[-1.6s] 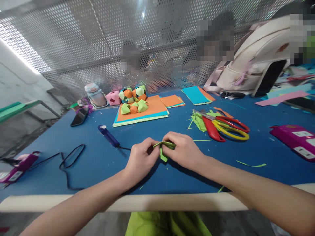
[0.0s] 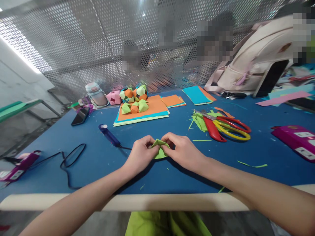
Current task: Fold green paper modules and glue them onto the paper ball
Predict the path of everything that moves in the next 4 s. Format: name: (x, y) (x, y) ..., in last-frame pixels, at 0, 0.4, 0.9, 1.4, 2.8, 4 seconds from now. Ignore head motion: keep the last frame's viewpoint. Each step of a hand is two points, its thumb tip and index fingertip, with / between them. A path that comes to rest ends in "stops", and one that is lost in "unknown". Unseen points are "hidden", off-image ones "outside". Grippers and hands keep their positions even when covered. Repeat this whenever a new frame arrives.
left hand: (159, 146)/(154, 150) (157, 147)/(152, 149) (159, 152)/(155, 153) (159, 149)/(154, 150) (156, 138)/(162, 140) (158, 140)/(163, 137)
right hand: (163, 145)/(163, 147) (161, 145)/(158, 146) (162, 143)/(161, 148) (160, 144)/(158, 145) (162, 138)/(162, 146) (168, 145)/(172, 151)

